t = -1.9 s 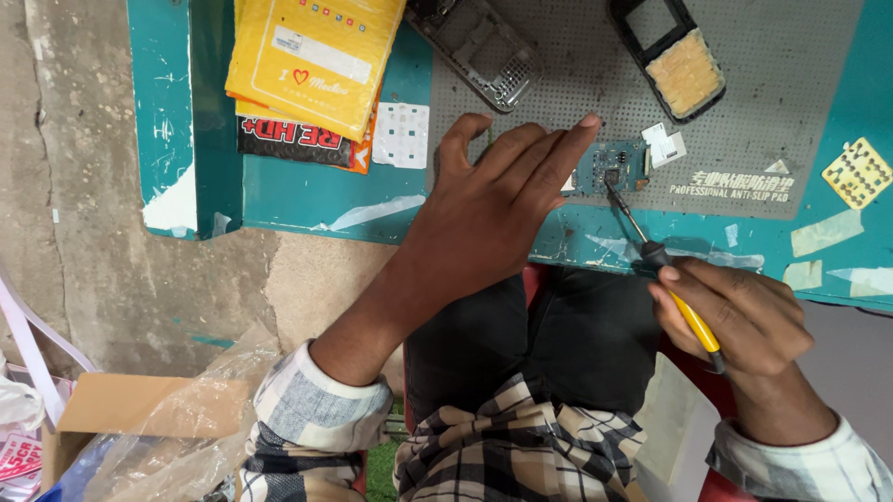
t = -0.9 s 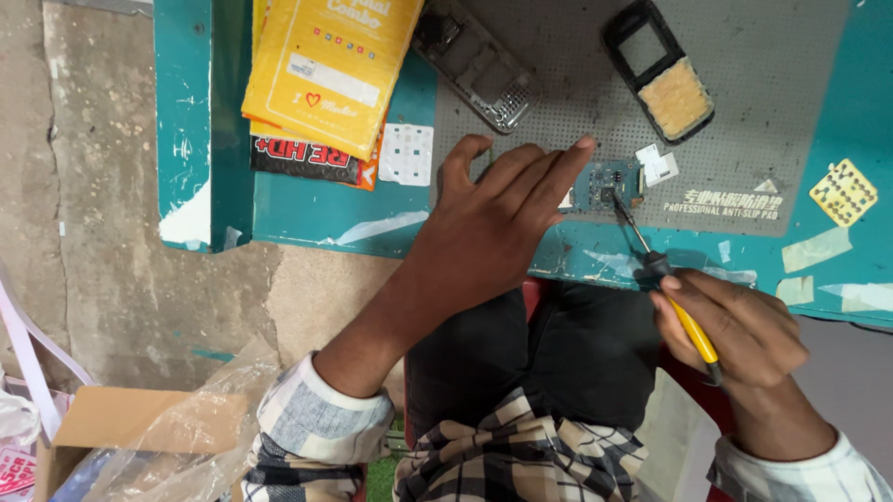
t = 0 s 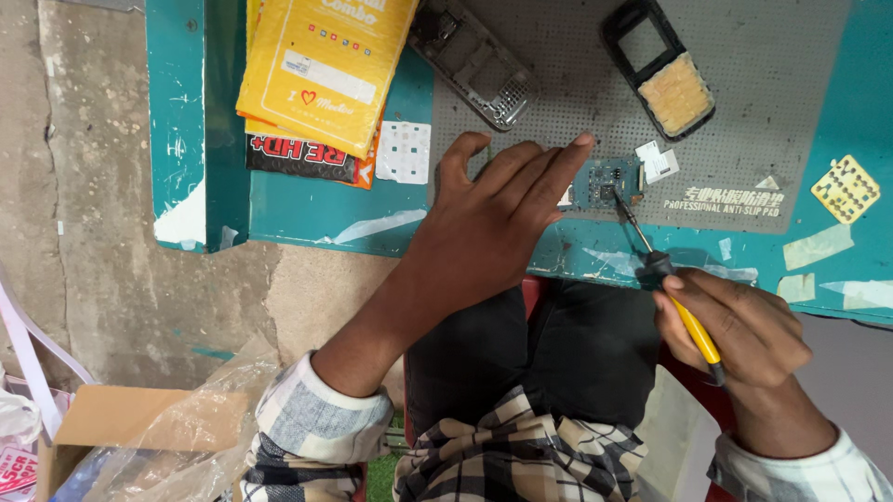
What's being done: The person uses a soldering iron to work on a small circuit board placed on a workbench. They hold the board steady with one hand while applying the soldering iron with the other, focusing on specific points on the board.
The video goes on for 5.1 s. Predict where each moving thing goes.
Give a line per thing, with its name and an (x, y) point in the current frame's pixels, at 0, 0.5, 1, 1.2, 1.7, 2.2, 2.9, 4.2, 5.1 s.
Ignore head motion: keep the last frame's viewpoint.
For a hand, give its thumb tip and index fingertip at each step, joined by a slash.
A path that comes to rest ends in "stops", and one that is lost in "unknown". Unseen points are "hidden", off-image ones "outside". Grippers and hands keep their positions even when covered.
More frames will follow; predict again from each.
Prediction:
yellow and black soldering iron: (664, 276) (663, 275) (666, 282) (666, 282) (663, 282) (658, 285) (657, 283) (653, 281) (641, 270)
right hand: (660, 284)/(673, 276) (661, 286)/(673, 276) (664, 293)/(677, 284) (665, 293)/(678, 286) (660, 293)/(672, 287) (653, 297)/(666, 290) (651, 293)/(666, 285) (643, 299)/(661, 286) (641, 292)/(663, 284)

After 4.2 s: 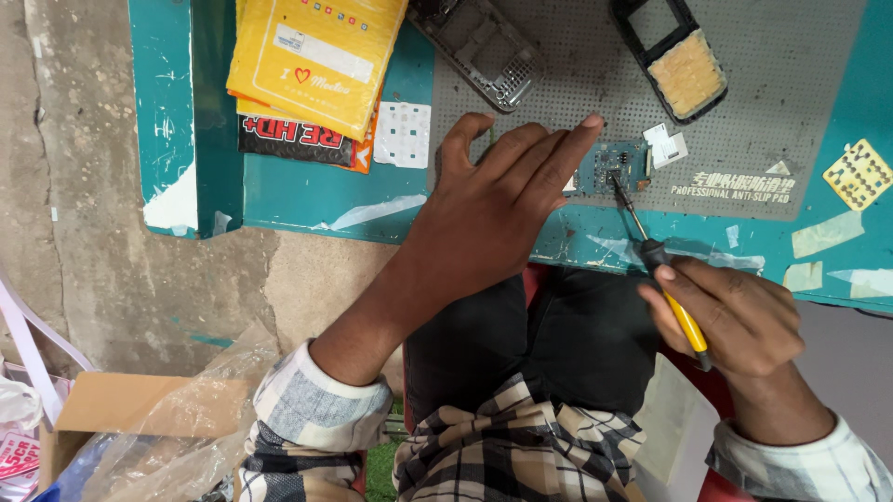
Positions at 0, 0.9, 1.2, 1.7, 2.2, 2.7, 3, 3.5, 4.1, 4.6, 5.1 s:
yellow and black soldering iron: (659, 264) (646, 252) (643, 246) (637, 248) (634, 247) (633, 247) (633, 248) (632, 246) (633, 249) (640, 267) (657, 317)
left hand: (570, 198)/(589, 118) (568, 197)/(583, 121) (568, 194)/(581, 121) (561, 198)/(579, 126) (561, 199)/(580, 127) (560, 199)/(580, 127) (560, 200)/(580, 129) (560, 200)/(580, 128) (565, 202)/(591, 120) (574, 229)/(602, 158) (588, 279)/(628, 226)
right hand: (647, 282)/(666, 268) (645, 274)/(669, 265) (634, 270)/(673, 276) (631, 268)/(669, 279) (618, 277)/(661, 275) (621, 278)/(667, 282) (620, 279)/(668, 283) (616, 278)/(663, 282) (622, 278)/(665, 284) (633, 292)/(678, 312) (638, 335)/(689, 360)

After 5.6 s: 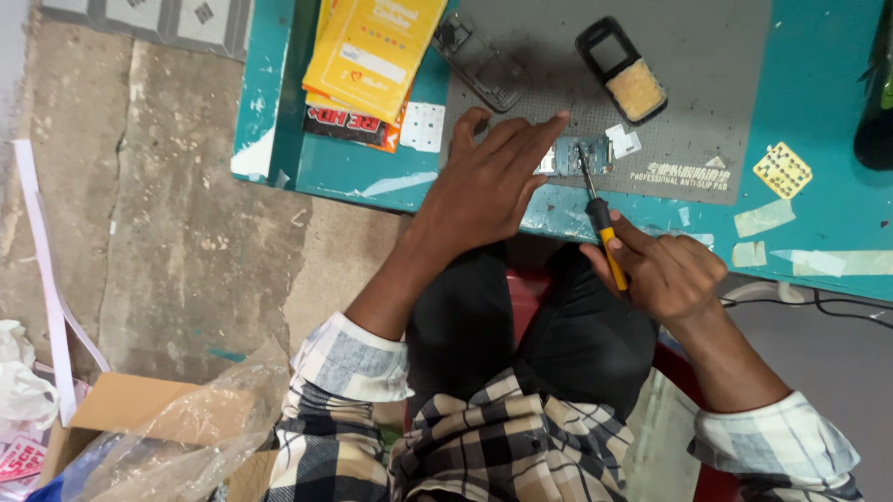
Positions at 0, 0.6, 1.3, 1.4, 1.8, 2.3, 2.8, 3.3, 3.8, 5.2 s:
yellow and black soldering iron: (601, 219) (597, 213) (596, 208) (595, 206) (596, 205) (589, 197) (589, 196) (588, 192) (583, 186) (586, 194)
left hand: (544, 180)/(560, 112) (542, 173)/(555, 105) (539, 165)/(549, 100) (538, 164)/(549, 97) (537, 163)/(548, 99) (539, 157)/(552, 94) (539, 155)/(552, 95) (537, 150)/(548, 92) (536, 142)/(546, 84) (536, 153)/(547, 92)
right hand: (596, 239)/(630, 250) (589, 230)/(627, 245) (590, 226)/(626, 242) (590, 226)/(626, 242) (589, 228)/(621, 236) (588, 218)/(617, 228) (586, 223)/(615, 226) (584, 216)/(612, 219) (569, 206)/(587, 182) (583, 217)/(609, 223)

